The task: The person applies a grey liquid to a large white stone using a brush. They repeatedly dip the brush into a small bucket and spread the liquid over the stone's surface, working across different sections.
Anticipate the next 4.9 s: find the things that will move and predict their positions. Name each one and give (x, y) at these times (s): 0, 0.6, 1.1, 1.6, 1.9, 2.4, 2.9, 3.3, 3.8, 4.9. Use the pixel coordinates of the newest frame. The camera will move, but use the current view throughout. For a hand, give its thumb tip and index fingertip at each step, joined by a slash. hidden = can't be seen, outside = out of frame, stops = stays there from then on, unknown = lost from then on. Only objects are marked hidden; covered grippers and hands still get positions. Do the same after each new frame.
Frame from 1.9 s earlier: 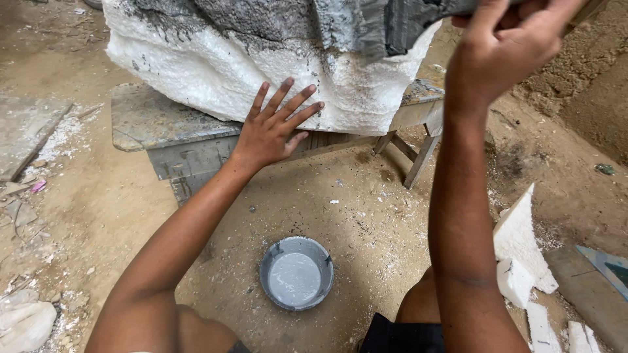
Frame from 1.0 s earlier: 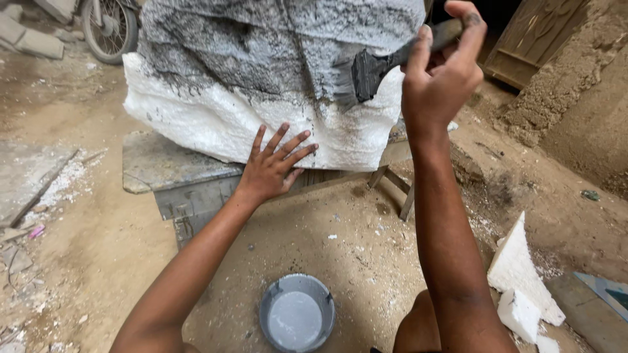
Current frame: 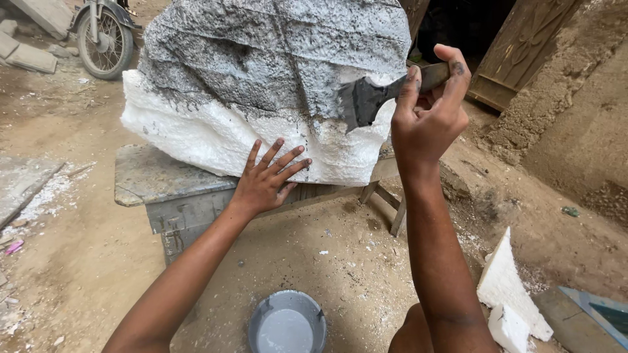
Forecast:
wide paintbrush with grey-coated handle: (391, 91) (382, 75) (382, 85) (382, 85) (374, 87) (377, 88) (386, 82) (379, 81) (384, 85) (369, 107)
right hand: (413, 62)/(432, 47) (400, 46)/(419, 28) (400, 57)/(419, 38) (393, 57)/(410, 40) (394, 54)/(409, 37) (391, 55)/(406, 36) (402, 54)/(420, 34) (391, 54)/(408, 37) (393, 76)/(408, 61) (369, 132)/(382, 146)

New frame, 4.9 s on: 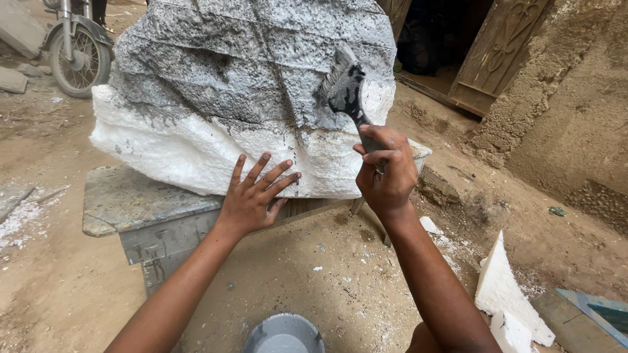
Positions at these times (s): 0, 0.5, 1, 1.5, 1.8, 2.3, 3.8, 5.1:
wide paintbrush with grey-coated handle: (357, 114) (367, 117) (361, 120) (365, 121) (355, 120) (352, 123) (384, 121) (381, 126)
left hand: (284, 198)/(299, 176) (284, 200)/(299, 177) (283, 199)/(297, 177) (283, 199)/(298, 176) (284, 198)/(298, 176) (285, 198)/(299, 175) (304, 194)/(320, 170) (289, 195)/(304, 173)
right hand: (359, 140)/(374, 153) (362, 149)/(375, 162) (356, 148)/(374, 163) (364, 143)/(375, 155) (353, 146)/(363, 158) (348, 151)/(356, 164) (409, 136)/(424, 140) (389, 137)/(408, 146)

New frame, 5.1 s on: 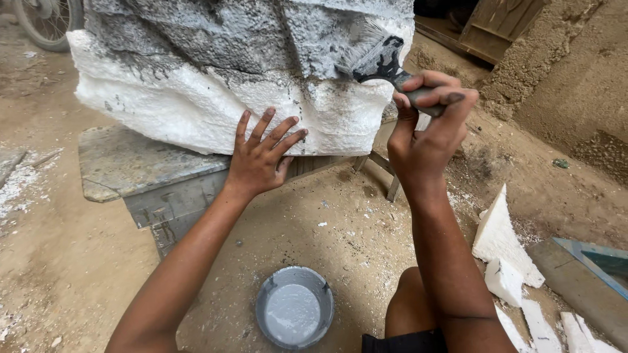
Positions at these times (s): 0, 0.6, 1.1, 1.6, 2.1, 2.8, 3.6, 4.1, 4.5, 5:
wide paintbrush with grey-coated handle: (392, 75) (379, 69) (387, 63) (394, 65) (387, 68) (375, 75) (381, 73) (385, 77) (383, 68) (379, 66)
right hand: (400, 87)/(423, 97) (396, 69)/(415, 75) (416, 60)/(440, 64) (401, 75)/(426, 77) (376, 97)/(397, 114) (371, 100)/(390, 118) (376, 100)/(387, 116) (395, 85)/(414, 95) (408, 72)/(426, 79) (387, 80)/(404, 89)

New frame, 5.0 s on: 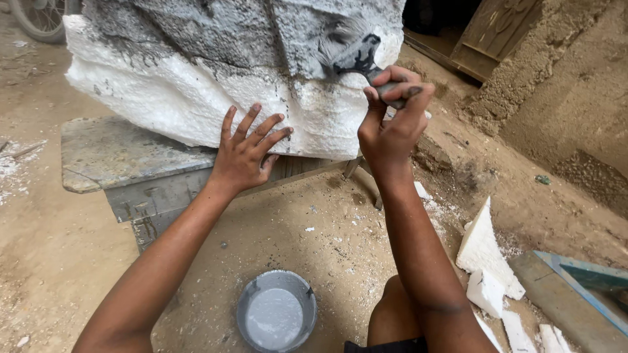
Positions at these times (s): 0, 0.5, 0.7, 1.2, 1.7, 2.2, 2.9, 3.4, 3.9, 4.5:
wide paintbrush with grey-coated handle: (369, 69) (362, 71) (374, 79) (415, 97) (371, 46) (372, 41) (375, 39) (378, 40) (383, 39) (383, 33)
left hand: (273, 155)/(289, 131) (274, 151)/(291, 131) (270, 145)/(293, 129) (281, 147)/(303, 123) (293, 150)/(310, 119) (297, 146)/(317, 119) (295, 144)/(313, 117) (310, 145)/(324, 119) (311, 145)/(324, 119) (306, 142)/(320, 117)
right hand: (377, 83)/(393, 92) (365, 90)/(381, 99) (378, 83)/(402, 85) (437, 86)/(470, 80) (381, 30)/(391, 28) (382, 26)/(389, 28) (367, 39)/(378, 40) (381, 26)/(390, 28) (381, 32)/(390, 32) (395, 17)/(397, 20)

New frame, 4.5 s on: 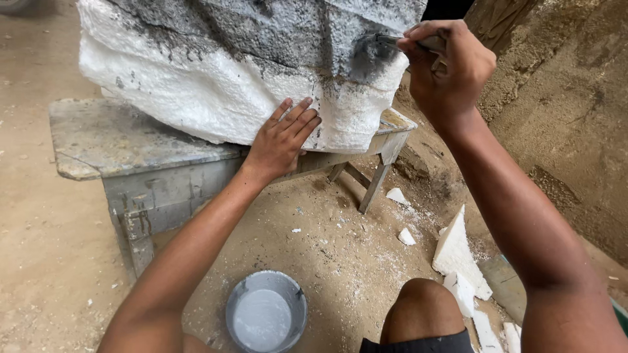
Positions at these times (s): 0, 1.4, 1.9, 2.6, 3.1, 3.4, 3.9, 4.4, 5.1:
wide paintbrush with grey-coated handle: (394, 43) (376, 173) (387, 181) (384, 183) (377, 183) (374, 184) (379, 180) (440, 152) (397, 72)
left hand: (300, 143)/(317, 119) (317, 89)/(325, 41) (299, 70)/(295, 49) (295, 67)/(289, 43) (290, 72)/(286, 57) (291, 70)/(286, 66) (304, 64)/(294, 78) (280, 143)/(287, 120) (286, 143)/(312, 122)
right hand: (407, 30)/(409, 33) (385, 172)/(396, 174) (398, 177)/(408, 181) (392, 175)/(403, 179) (384, 176)/(395, 180) (381, 176)/(392, 179) (391, 176)/(399, 180) (435, 189)/(461, 187) (389, 105)/(393, 114)

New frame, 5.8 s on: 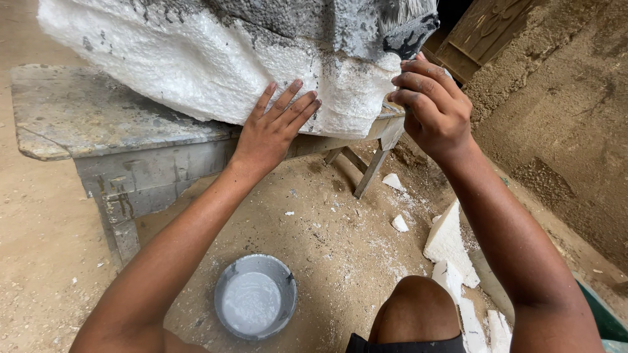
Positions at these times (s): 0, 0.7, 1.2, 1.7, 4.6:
wide paintbrush with grey-coated handle: (409, 47) (420, 29) (408, 44) (419, 36) hidden
left hand: (284, 118)/(315, 101) (289, 118)/(320, 101) (297, 120)/(322, 103) (295, 119)/(321, 101) (269, 117)/(295, 92)
right hand: (395, 83)/(398, 94) (398, 55)/(389, 61) (384, 96)/(389, 100) (409, 60)/(406, 76) unknown

